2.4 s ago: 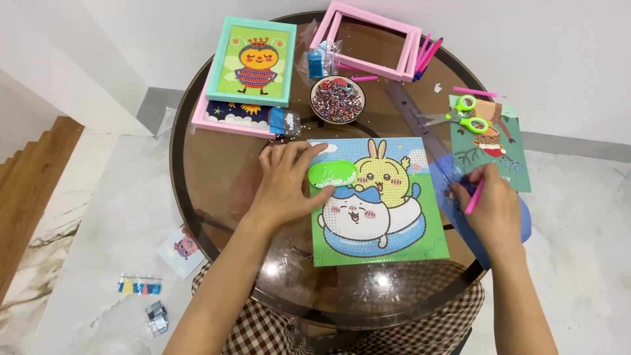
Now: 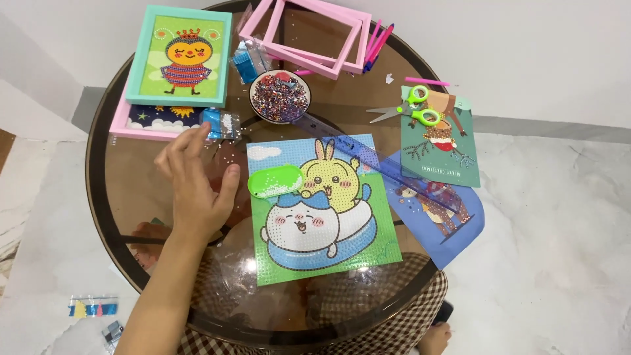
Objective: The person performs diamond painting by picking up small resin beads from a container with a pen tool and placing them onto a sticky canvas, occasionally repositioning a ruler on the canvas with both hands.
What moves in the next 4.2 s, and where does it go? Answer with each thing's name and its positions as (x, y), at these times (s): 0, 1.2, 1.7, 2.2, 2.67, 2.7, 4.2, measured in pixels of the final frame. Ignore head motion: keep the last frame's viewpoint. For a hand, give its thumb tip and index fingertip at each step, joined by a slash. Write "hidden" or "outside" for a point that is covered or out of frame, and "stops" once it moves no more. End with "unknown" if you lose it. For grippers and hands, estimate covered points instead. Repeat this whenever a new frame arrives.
left hand: (234, 166)/(208, 123) (235, 164)/(211, 123) (253, 174)/(233, 130) (276, 200)/(267, 165) stops

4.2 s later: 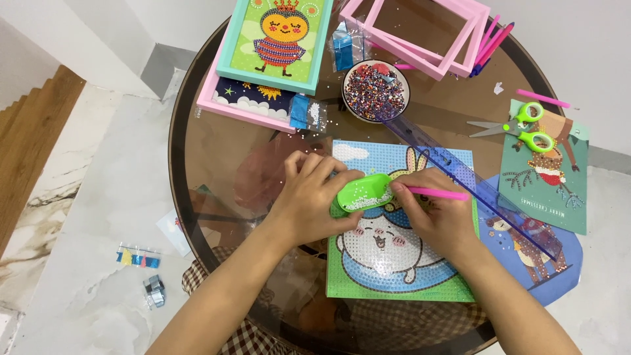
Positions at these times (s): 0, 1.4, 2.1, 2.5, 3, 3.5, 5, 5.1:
green bead tray: (365, 192) (364, 189) (364, 188) (365, 188) (357, 182) stops
pink diamond painting pen: (434, 192) (416, 228) (406, 230) (410, 226) (527, 230) (546, 264) (542, 274) (541, 275)
transparent blue ruler: (469, 185) (469, 185) (469, 185) (469, 185) (471, 184) (475, 186) (480, 202) (480, 202)
left hand: (359, 210)/(359, 175) (359, 207)/(358, 171) (359, 206)/(357, 171) (358, 206)/(357, 169) (354, 201)/(352, 154) (344, 179)/(339, 138) (350, 202)/(343, 149) (351, 206)/(343, 157)
right hand: (396, 184)/(392, 185) (377, 230)/(370, 228) (371, 234)/(365, 231) (380, 232)/(372, 232) (496, 222)/(513, 210) (515, 244)/(535, 249) (519, 259)/(528, 256) (517, 261)/(527, 257)

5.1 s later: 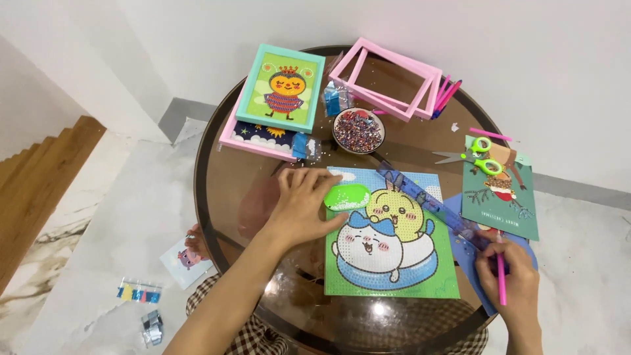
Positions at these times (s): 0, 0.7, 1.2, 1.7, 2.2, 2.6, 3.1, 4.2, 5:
pink diamond painting pen: (501, 271) (397, 210) (400, 197) (398, 199) (398, 198) (397, 197) (405, 197) (389, 230) (387, 237)
right hand: (482, 262)/(488, 257) (376, 201)/(370, 191) (375, 198)/(370, 198) (374, 197)/(368, 195) (374, 195)/(368, 193) (376, 193)/(368, 191) (379, 195)/(370, 192) (363, 236)/(358, 236) (359, 242)/(355, 243)

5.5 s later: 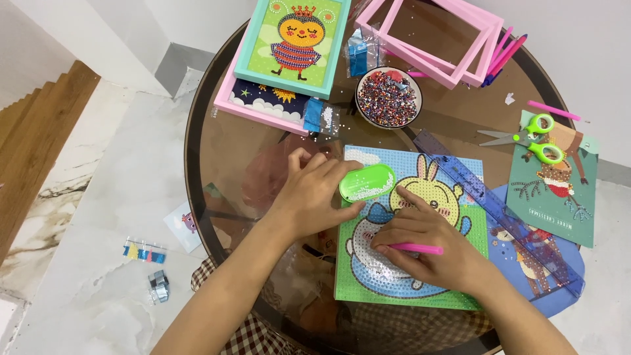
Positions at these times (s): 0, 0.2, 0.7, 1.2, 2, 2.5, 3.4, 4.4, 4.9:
green bead tray: (367, 183) (367, 183) (367, 183) (368, 186) (368, 186) (367, 182) (365, 168) (373, 174) (373, 174)
pink diamond painting pen: (412, 248) (411, 249) (547, 237) (560, 267) (512, 320) (548, 244) (487, 202) (440, 205) (440, 204)
transparent blue ruler: (498, 210) (498, 210) (496, 211) (499, 216) (465, 275) (524, 203) (527, 210) stops
left hand: (359, 203)/(358, 167) (359, 202)/(359, 166) (364, 204)/(358, 161) (361, 193)/(353, 148) (362, 197)/(355, 145) (360, 206)/(356, 165) (358, 191)/(357, 152) (350, 198)/(350, 202) (349, 193)/(351, 199)
right hand: (378, 249)/(373, 249) (377, 249)/(372, 247) (512, 238)/(522, 225) (521, 261)/(538, 262) (487, 328)/(499, 324) (531, 238)/(532, 236) (473, 184)/(468, 171) (418, 200)/(412, 205) (418, 201)/(414, 204)

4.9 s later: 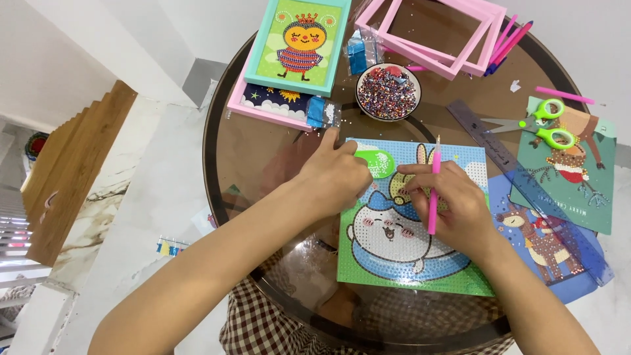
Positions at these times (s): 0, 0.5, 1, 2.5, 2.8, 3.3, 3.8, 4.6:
green bead tray: (371, 164) (371, 164) (371, 164) (371, 164) (371, 164) (376, 166) (367, 168) (379, 175)
pink diamond painting pen: (434, 187) (431, 189) (431, 189) (432, 189) (434, 187) (437, 186) (447, 187) (436, 181)
left hand: (350, 184)/(352, 189) (352, 181)/(351, 183) (349, 183)/(351, 184) (346, 183)/(356, 181) (352, 185)/(356, 185) (367, 169)/(362, 167) (362, 175)/(364, 151) (369, 193)/(372, 159)
right hand: (412, 185)/(407, 188) (410, 186)/(405, 188) (409, 186)/(405, 189) (408, 188)/(405, 188) (410, 187)/(405, 187) (413, 184)/(407, 184) (432, 178)/(414, 163) (405, 184)/(401, 180)

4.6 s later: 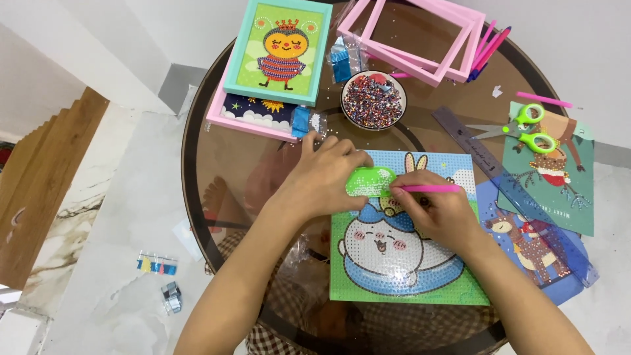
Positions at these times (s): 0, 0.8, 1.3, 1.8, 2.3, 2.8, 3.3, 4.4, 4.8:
pink diamond painting pen: (428, 188) (441, 198) (422, 230) (433, 195) stops
right hand: (397, 191)/(393, 188) (403, 205)/(395, 203) (393, 239)/(382, 237) (402, 194)/(398, 192) (399, 193)/(395, 192) (399, 193)/(397, 191) (400, 193)/(396, 191) (396, 196)/(392, 192) (400, 193)/(398, 191)

